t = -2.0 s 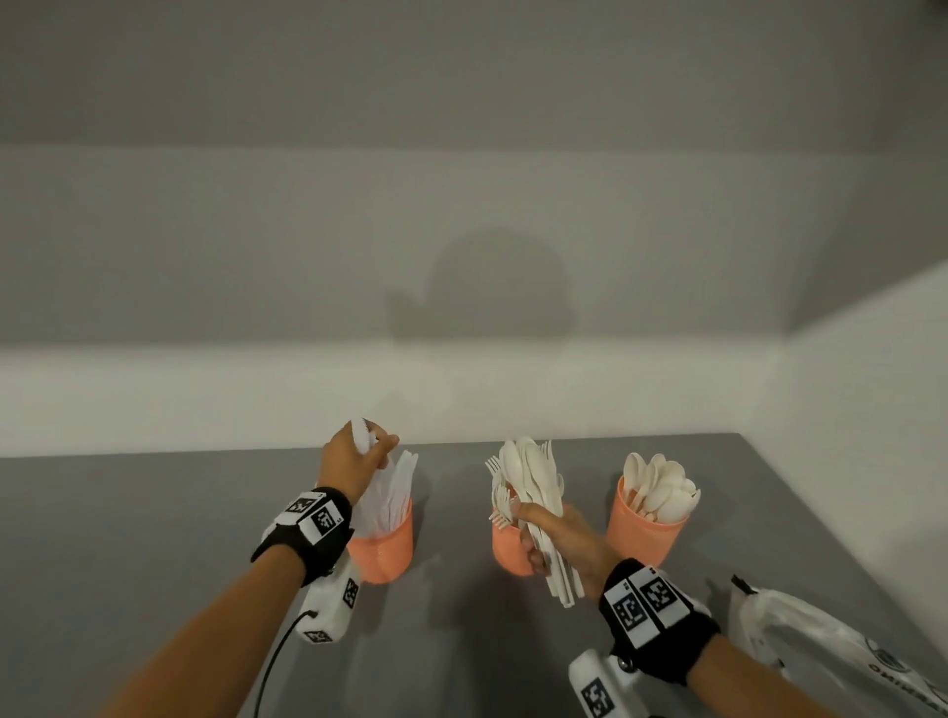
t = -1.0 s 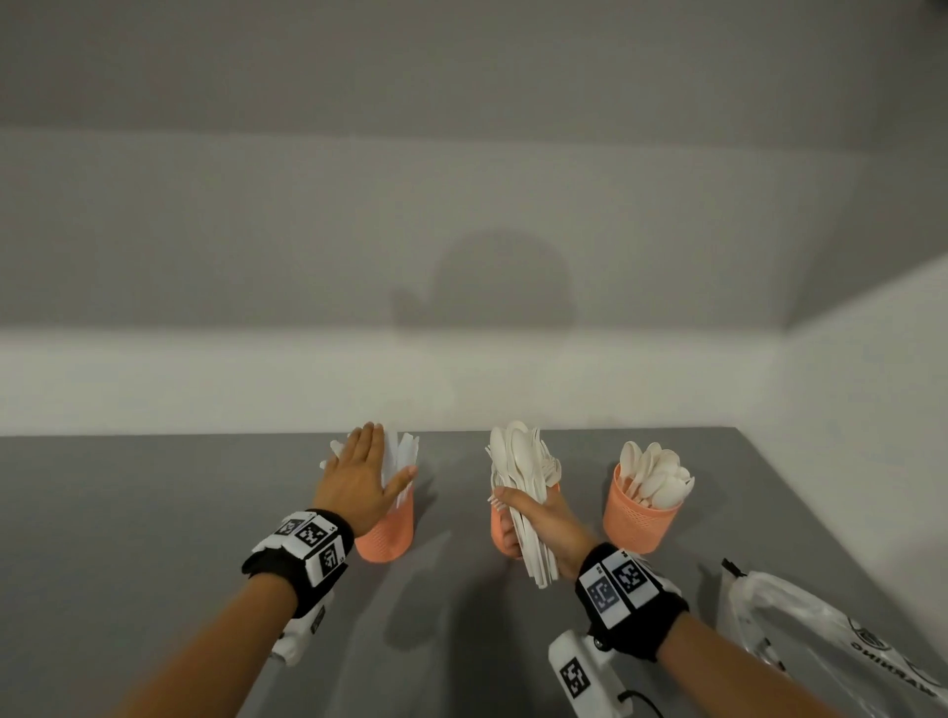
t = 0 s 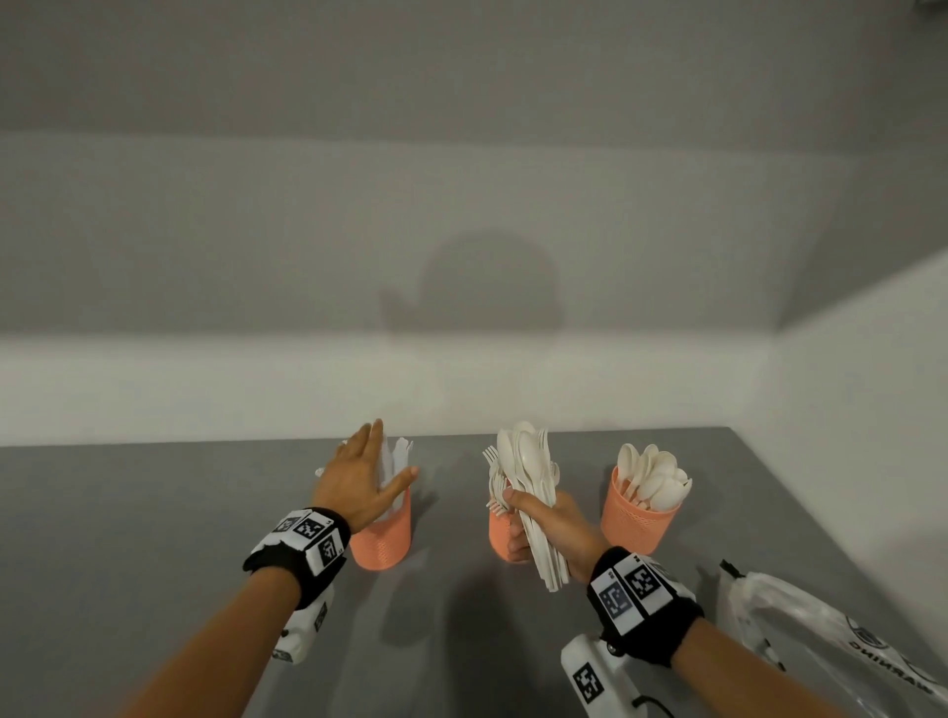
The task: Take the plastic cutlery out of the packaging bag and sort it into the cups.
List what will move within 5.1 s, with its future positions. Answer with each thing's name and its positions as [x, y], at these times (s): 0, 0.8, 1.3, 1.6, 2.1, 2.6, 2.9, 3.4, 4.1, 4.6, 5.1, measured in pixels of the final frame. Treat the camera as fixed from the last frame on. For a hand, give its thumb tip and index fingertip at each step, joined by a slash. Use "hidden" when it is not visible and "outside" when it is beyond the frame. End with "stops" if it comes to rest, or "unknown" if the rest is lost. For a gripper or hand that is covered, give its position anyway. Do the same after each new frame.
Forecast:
bunch of white plastic cutlery, mostly spoons: [533, 499] [538, 507] [514, 493] [539, 539] [557, 540] [572, 545] [567, 545] [565, 564] [567, 556] [564, 559] [587, 543]
bunch of white plastic forks: hidden hidden hidden hidden hidden [541, 532] [531, 534] [517, 565] [491, 538] [481, 523] [511, 525]
left hand: [420, 466]/[375, 420] [428, 453]/[402, 426] [548, 483]/[533, 478] [557, 497]/[563, 511] [540, 486]/[536, 480] [521, 479]/[520, 477] [535, 503]/[543, 510] [583, 514]/[566, 513] [522, 478]/[525, 512] [510, 505]/[517, 519] [529, 503]/[533, 505]
right hand: [501, 492]/[510, 517] [506, 502]/[519, 523] [485, 525]/[497, 477] [510, 550]/[502, 554] [514, 545]/[529, 559] [547, 516]/[538, 541] [544, 520]/[529, 524] [525, 552]/[555, 578] [539, 524]/[537, 547] [539, 537]/[534, 565] [558, 531]/[540, 524]

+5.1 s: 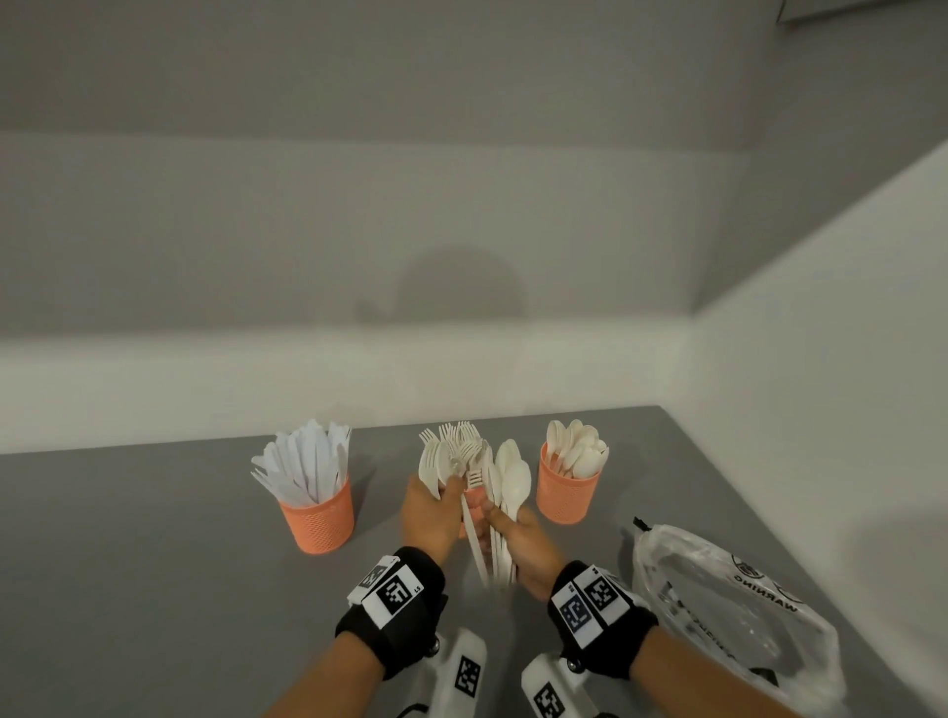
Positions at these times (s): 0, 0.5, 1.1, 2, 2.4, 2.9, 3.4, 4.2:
bunch of white plastic cutlery, mostly spoons: [505, 506] [515, 522] [571, 445] [597, 413] [570, 423] [584, 439] [565, 426] [576, 435]
bunch of white plastic forks: [437, 496] [450, 504] [447, 428] [407, 377] [419, 384] [449, 419] [468, 436] hidden
left hand: [453, 474]/[459, 476] [502, 471]/[497, 474] [479, 394]/[484, 415] [417, 342]/[426, 380] [429, 349]/[438, 386] [465, 399]/[466, 429] [480, 400]/[472, 407] [505, 445]/[466, 424]
right hand: [479, 497]/[464, 492] [470, 518]/[475, 522] [539, 432]/[547, 436] [574, 387]/[577, 405] [544, 408]/[568, 430] [564, 437]/[580, 430] [562, 428]/[559, 406] [559, 431]/[576, 409]

